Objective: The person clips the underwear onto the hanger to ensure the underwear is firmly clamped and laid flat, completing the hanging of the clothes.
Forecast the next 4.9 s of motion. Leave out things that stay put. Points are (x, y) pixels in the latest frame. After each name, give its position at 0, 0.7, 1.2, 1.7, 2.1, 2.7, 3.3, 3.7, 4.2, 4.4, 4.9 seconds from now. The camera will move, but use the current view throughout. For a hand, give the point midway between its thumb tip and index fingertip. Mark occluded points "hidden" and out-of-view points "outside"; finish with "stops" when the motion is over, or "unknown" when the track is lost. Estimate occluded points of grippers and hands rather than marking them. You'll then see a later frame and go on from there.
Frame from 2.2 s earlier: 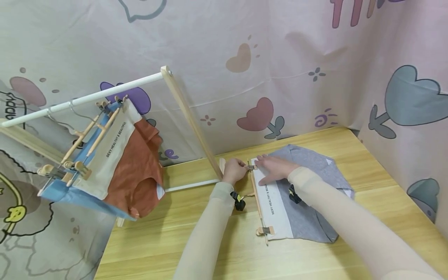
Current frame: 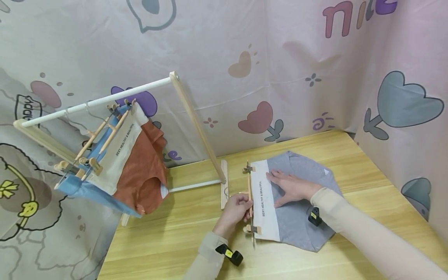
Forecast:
gray underwear with white waistband: (293, 202) (273, 213) (256, 216) (239, 219) (217, 221) (178, 218) (150, 192) (144, 168) (147, 153) (148, 155) (136, 165)
wooden clip hanger: (250, 201) (236, 192) (227, 187) (213, 188) (196, 192) (157, 190) (127, 165) (122, 137) (126, 123) (127, 123) (113, 133)
left hand: (249, 205) (233, 197) (223, 194) (208, 194) (191, 198) (150, 199) (120, 170) (116, 142) (120, 125) (119, 126) (99, 141)
right hand: (267, 191) (266, 189) (264, 186) (262, 181) (265, 180) (266, 181) (265, 183) (267, 184) stops

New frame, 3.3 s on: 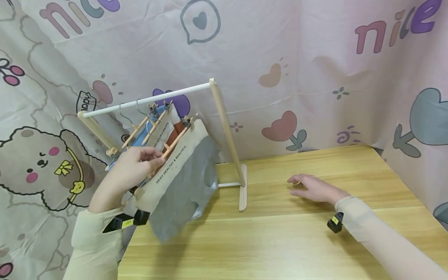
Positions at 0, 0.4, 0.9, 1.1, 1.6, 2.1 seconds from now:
gray underwear with white waistband: (182, 183) (178, 161) (181, 149) (181, 150) (170, 158) hidden
wooden clip hanger: (165, 156) (163, 132) (166, 120) (166, 121) (154, 128) hidden
left hand: (160, 160) (158, 136) (161, 122) (160, 122) (143, 134) unknown

